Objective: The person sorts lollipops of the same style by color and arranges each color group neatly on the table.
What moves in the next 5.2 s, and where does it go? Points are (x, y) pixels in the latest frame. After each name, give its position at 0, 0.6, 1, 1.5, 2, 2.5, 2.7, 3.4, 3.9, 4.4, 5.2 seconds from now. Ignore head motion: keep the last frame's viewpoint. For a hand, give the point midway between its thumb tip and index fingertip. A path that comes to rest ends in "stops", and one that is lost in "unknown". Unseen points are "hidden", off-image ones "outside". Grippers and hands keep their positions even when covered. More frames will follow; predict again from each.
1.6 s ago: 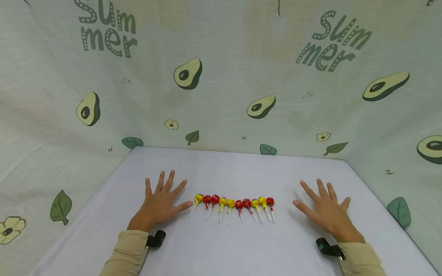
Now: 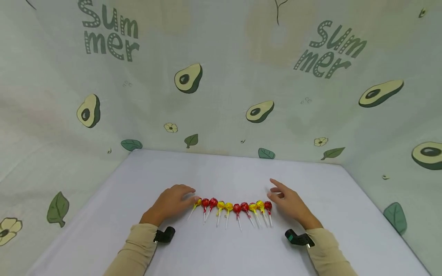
red lollipop: (268, 206) (268, 206) (268, 206) (268, 205) (268, 205) (268, 206) (268, 205) (272, 197) (270, 189) (262, 179) (251, 169)
right hand: (272, 189) (269, 199) (269, 201) (269, 205) (270, 205) (269, 206) (270, 206) (274, 197) (272, 188) (265, 178) (254, 168)

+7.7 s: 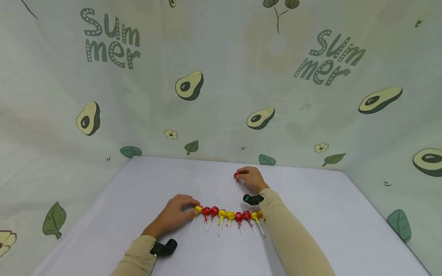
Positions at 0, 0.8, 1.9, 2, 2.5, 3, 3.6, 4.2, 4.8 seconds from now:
right hand: (238, 175) (239, 176) (264, 191) (265, 192) (268, 201) (268, 208) (267, 213) stops

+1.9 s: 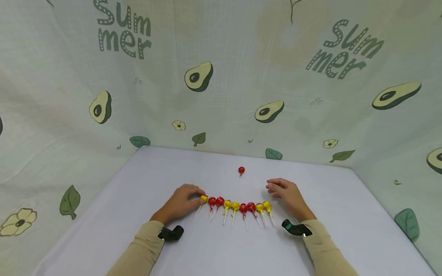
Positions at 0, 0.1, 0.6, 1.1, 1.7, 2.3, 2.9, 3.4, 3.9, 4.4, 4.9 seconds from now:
yellow lollipop: (204, 199) (204, 199) (203, 199) (204, 199) (203, 199) (204, 198) (202, 196) (202, 194) (202, 190) stops
left hand: (204, 201) (204, 200) (204, 200) (204, 200) (204, 200) (205, 200) (204, 198) (204, 196) (204, 191) stops
right hand: (271, 185) (272, 187) (274, 196) (274, 203) (273, 207) stops

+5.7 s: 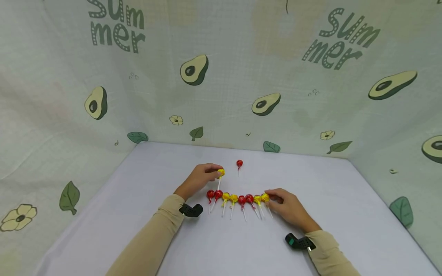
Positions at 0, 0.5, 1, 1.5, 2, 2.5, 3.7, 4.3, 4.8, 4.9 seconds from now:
yellow lollipop: (221, 173) (231, 175) (234, 175) (237, 175) (239, 177) stops
left hand: (223, 173) (232, 174) (238, 175) (239, 176) (241, 178) (241, 179) (242, 178) (239, 176) (230, 175) (228, 176)

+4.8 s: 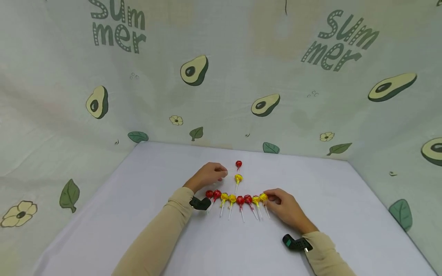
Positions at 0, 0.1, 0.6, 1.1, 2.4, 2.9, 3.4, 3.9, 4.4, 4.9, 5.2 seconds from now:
yellow lollipop: (263, 198) (263, 198) (263, 198) (263, 198) (264, 198) (267, 199) (268, 201) (270, 198) (275, 185) (263, 178) (255, 176)
left hand: (229, 175) (226, 176) (213, 182) (208, 190) (210, 194) stops
right hand: (268, 200) (268, 201) (267, 200) (267, 199) (267, 199) (269, 202) (269, 203) (272, 199) (276, 184) (263, 177) (256, 176)

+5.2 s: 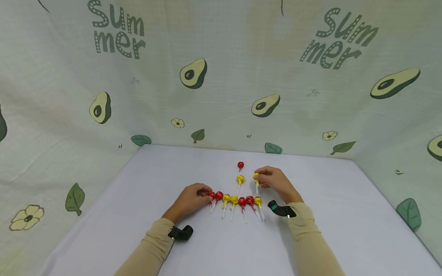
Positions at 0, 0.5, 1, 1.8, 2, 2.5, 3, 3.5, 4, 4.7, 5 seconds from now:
yellow lollipop: (256, 177) (252, 177) (249, 178) stops

